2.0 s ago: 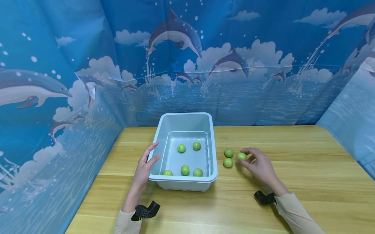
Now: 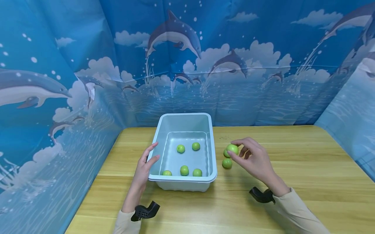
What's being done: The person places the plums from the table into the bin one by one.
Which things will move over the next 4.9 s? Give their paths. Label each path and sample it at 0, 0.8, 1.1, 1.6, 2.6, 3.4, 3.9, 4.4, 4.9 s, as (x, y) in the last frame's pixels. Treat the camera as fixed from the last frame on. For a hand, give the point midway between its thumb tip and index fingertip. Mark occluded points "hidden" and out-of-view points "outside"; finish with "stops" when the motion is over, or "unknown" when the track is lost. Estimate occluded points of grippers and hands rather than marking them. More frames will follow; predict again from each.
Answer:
green plum: (232, 150) (226, 148) (221, 149) (211, 147) hidden hidden hidden hidden hidden
right hand: (237, 150) (230, 148) (224, 149) (215, 149) (209, 149) (228, 150) (232, 154) (231, 160) (231, 163)

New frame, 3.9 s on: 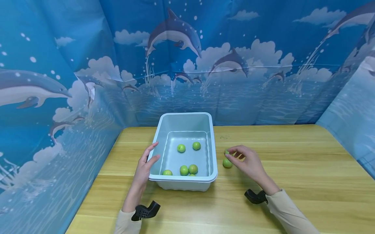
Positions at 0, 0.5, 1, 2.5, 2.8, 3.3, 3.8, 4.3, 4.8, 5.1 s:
right hand: (233, 154) (232, 160) (231, 162) (234, 164) (234, 165) (234, 163) (233, 162) (231, 159) stops

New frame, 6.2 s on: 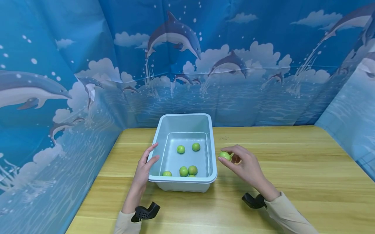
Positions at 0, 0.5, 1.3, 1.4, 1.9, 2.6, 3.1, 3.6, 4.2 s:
green plum: (224, 157) (219, 154) (206, 154) (204, 155) (198, 174) stops
right hand: (226, 156) (220, 154) (207, 155) (206, 155) (204, 155) (226, 145) (234, 145) (233, 148) (232, 152)

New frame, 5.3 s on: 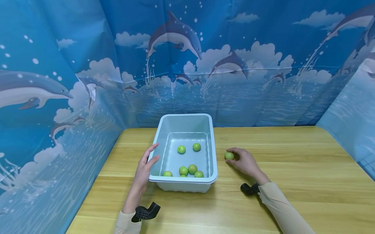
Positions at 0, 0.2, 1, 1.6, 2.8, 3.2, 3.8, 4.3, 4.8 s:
green plum: (229, 156) (229, 157) (230, 158) (231, 157) (231, 152) (229, 151) (224, 149) (217, 151) (211, 151)
right hand: (233, 156) (233, 157) (233, 157) (233, 156) (233, 150) (231, 149) (227, 149) (219, 150) (212, 151)

